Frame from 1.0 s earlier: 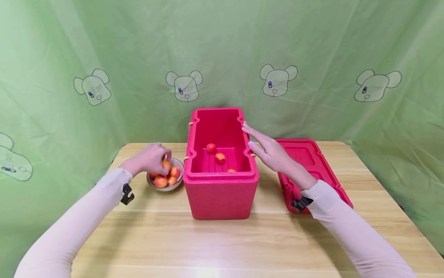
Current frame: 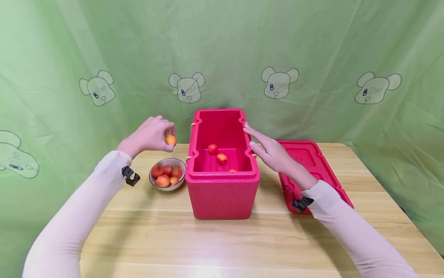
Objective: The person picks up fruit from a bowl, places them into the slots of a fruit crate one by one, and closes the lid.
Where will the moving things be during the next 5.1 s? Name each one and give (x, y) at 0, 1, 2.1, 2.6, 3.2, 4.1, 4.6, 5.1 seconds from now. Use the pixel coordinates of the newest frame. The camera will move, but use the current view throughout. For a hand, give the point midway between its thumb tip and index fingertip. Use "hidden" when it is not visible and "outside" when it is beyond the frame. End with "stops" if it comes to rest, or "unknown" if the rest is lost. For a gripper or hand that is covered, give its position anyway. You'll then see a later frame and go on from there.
small yellow-orange fruit: (171, 140) (198, 116) (206, 130) (224, 167) hidden hidden hidden hidden
left hand: (184, 141) (211, 117) (219, 131) (217, 130) (208, 128) (173, 156) (172, 166) (171, 170)

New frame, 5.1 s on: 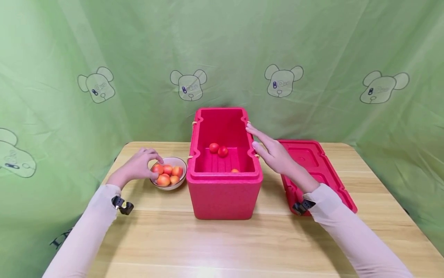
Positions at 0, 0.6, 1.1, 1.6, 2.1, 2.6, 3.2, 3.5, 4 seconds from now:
small red-orange fruit: (158, 169) (158, 169) (159, 166) (159, 158) (166, 144) (177, 130) (196, 120) (203, 123) (211, 124)
left hand: (171, 169) (172, 171) (172, 166) (173, 158) (180, 143) (191, 131) (209, 121) (217, 124) (225, 125)

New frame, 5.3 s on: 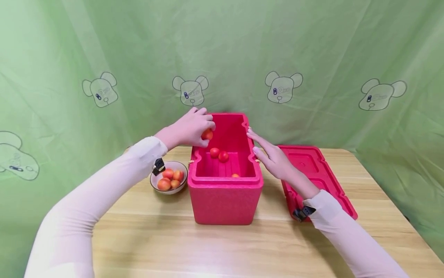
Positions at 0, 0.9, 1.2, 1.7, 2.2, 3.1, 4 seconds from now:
small red-orange fruit: (207, 134) (234, 159) stops
left hand: (221, 136) (223, 139) (222, 135) (201, 131) (188, 152) (180, 180) (175, 180)

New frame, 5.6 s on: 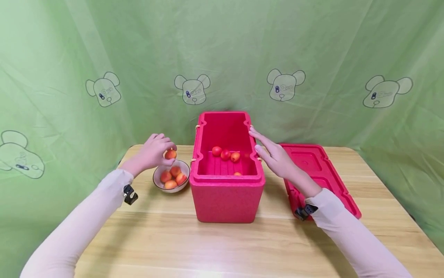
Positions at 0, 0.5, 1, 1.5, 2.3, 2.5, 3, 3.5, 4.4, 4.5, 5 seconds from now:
small red-orange fruit: (171, 154) (175, 135) (187, 124) (209, 127) (220, 128) (223, 131) (221, 131) (217, 137) (223, 158) stops
left hand: (186, 155) (189, 135) (201, 124) (224, 127) (233, 131) (236, 132) (234, 133) (231, 136) (222, 130) (220, 127) (199, 128)

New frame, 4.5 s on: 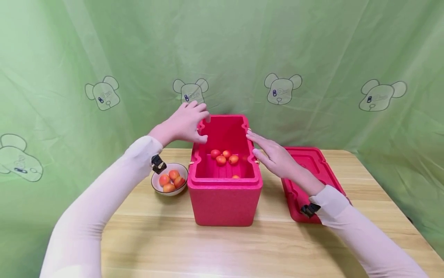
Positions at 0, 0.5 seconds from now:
left hand: (218, 130) (197, 131)

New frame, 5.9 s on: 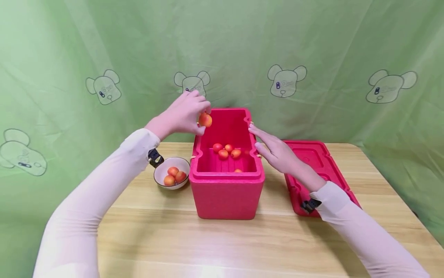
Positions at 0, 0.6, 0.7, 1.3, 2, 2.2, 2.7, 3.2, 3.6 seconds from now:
small red-orange fruit: (205, 120) (217, 126) (219, 126) (216, 130) (212, 132) (214, 132) (221, 162) stops
left hand: (216, 121) (228, 128) (229, 129) (225, 133) (223, 135) (224, 135) (227, 133) (223, 126) (208, 119)

